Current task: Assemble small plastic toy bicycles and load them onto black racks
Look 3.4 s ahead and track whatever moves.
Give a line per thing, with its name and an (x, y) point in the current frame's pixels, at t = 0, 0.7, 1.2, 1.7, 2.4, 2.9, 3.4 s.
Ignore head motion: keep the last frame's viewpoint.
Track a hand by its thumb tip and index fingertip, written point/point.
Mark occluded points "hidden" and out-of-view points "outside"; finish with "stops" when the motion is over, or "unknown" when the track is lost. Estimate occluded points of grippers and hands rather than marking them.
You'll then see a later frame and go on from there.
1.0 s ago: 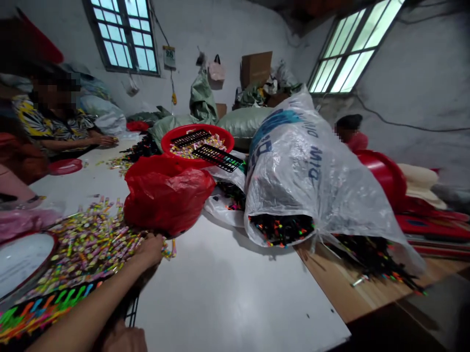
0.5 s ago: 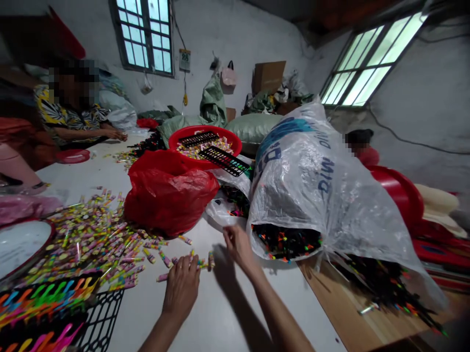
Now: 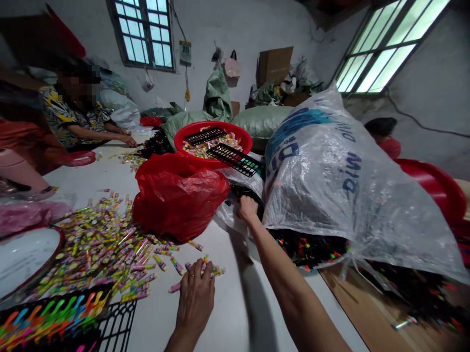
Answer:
pink toy bicycle: hidden (188, 325) outside (138, 320) (114, 341) outside outside
left hand: (209, 278)/(212, 264) (202, 340)/(201, 300) outside outside outside/(112, 333) outside/(118, 344) (171, 294)/(177, 284)
right hand: (240, 197)/(237, 200) (210, 329)/(208, 326) outside (116, 350)/(119, 349) (129, 336)/(121, 330) (132, 340)/(129, 337) (307, 253)/(305, 235)

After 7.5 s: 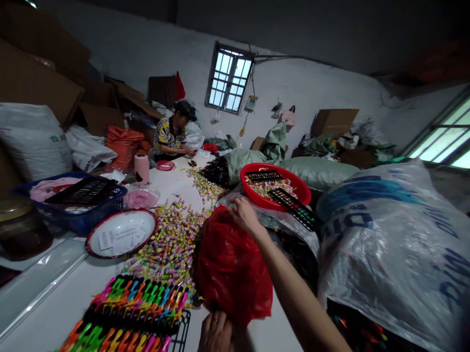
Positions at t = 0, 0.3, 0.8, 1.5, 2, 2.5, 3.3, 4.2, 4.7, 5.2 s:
red plastic bag: (234, 264) (234, 269) (260, 260) (237, 237) (237, 230) (233, 228) (237, 228) stops
orange toy bicycle: hidden hidden hidden hidden hidden (270, 313) outside outside outside outside
bunch of pink and yellow candy tubes: hidden hidden hidden hidden hidden hidden (242, 306) (253, 320) (266, 308) outside
right hand: (232, 209)/(233, 205) (226, 224)/(228, 224) (263, 185)/(262, 190) (249, 219)/(250, 208) (259, 228)/(257, 232) (246, 223)/(244, 224) outside/(281, 351) outside outside outside

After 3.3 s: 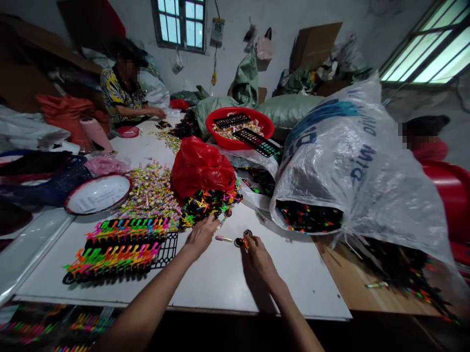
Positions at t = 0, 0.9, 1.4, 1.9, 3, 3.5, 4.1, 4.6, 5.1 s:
orange toy bicycle: (243, 241) (222, 247) (241, 253) (242, 247) (217, 254) (213, 256) (238, 240) (238, 234) (238, 234)
bunch of pink and yellow candy tubes: (214, 221) (225, 228) (233, 218) (223, 243) (192, 264) (187, 265) (182, 265) (195, 259) (204, 260)
left hand: (211, 231)/(217, 229) (222, 235)/(223, 229) (234, 225)/(237, 226) (234, 244)/(232, 247) (205, 266)/(206, 264) unknown
right hand: (246, 247)/(242, 237) (224, 253)/(218, 252) (246, 261)/(239, 250) (237, 246)/(231, 250) (215, 255)/(216, 265) (212, 261)/(217, 271) (235, 239)/(237, 244) (228, 225)/(228, 222) (220, 220)/(221, 218)

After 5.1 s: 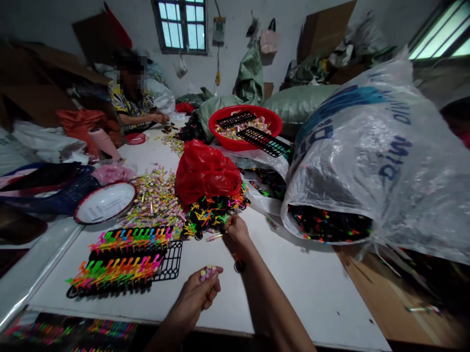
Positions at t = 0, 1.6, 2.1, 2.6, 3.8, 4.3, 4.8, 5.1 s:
green toy bicycle: (228, 224) (211, 276) (241, 265) hidden (243, 270) stops
pink and yellow toy bicycle: hidden hidden hidden (221, 226) (205, 268) (206, 272) (209, 281) (255, 246)
bunch of pink and yellow candy tubes: (208, 273) (190, 280) (183, 275) hidden hidden (187, 284) (191, 292) (184, 287)
left hand: (217, 269)/(220, 269) (208, 279)/(204, 279) (198, 272)/(199, 267) unknown
right hand: (225, 225)/(227, 223) (211, 269)/(217, 279) (236, 250)/(238, 252) (225, 227)/(225, 223) (211, 263)/(214, 270) (209, 270)/(213, 279) (219, 272)/(222, 283) (229, 243)/(224, 239)

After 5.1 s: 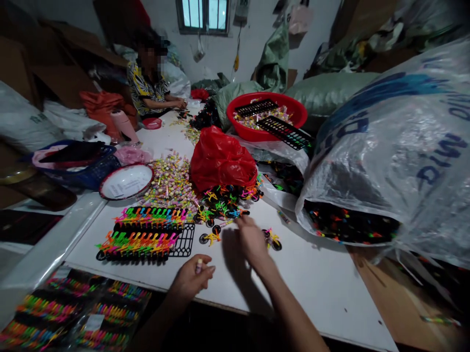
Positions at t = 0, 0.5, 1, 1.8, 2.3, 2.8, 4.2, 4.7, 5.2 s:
yellow and orange toy bicycle: (211, 236) (210, 255) (214, 248) (229, 245) (222, 264) (223, 276) (290, 224) stops
green and yellow toy bicycle: hidden hidden hidden hidden hidden hidden (223, 209) (230, 243) (229, 247)
bunch of pink and yellow candy tubes: (199, 265) (196, 246) (201, 251) (209, 260) (215, 268) hidden hidden hidden hidden
left hand: (215, 263)/(211, 262) (204, 246)/(201, 245) (215, 245)/(215, 246) (218, 261)/(219, 256) (217, 265)/(218, 264) (218, 275)/(217, 276) (198, 211)/(200, 210) unknown
right hand: (243, 231)/(237, 227) (223, 252)/(215, 251) (215, 255)/(216, 242) (227, 247)/(226, 255) (221, 259)/(224, 268) (223, 269)/(224, 278) (223, 217)/(223, 208) (228, 243)/(225, 245) unknown

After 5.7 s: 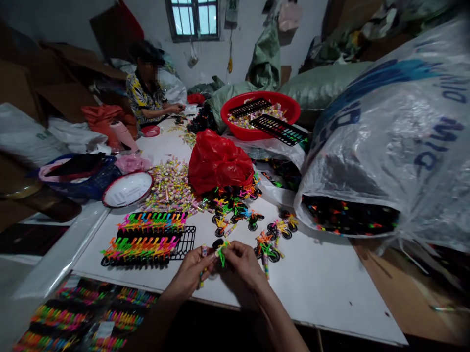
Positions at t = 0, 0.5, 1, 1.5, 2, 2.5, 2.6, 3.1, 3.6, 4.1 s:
green and yellow toy bicycle: (222, 251) (225, 259) (284, 243) stops
blue and orange toy bicycle: (241, 212) (241, 212) (245, 221) (222, 247) (224, 257) (227, 257) (229, 256) (230, 259) (230, 263) (231, 263)
bunch of pink and yellow candy tubes: (203, 265) (210, 260) (212, 262) (218, 272) (209, 256) (209, 256) (209, 260) (209, 269) (214, 275) (228, 274)
left hand: (215, 254)/(212, 256) (219, 256)/(220, 258) (222, 243)/(223, 248) (226, 241)/(227, 246) (222, 248)/(223, 248) (220, 251)/(221, 243) (215, 249)/(219, 246) (224, 262)/(224, 264) (225, 270)/(226, 266) (224, 276)/(230, 271)
right hand: (222, 248)/(224, 256) (234, 253)/(237, 263) (251, 221)/(249, 214) (231, 246)/(228, 230) (226, 252)/(228, 252) (229, 255)/(233, 266) (231, 252)/(234, 263) (228, 255)/(232, 265) (231, 258)/(233, 270) (232, 264)/(236, 275)

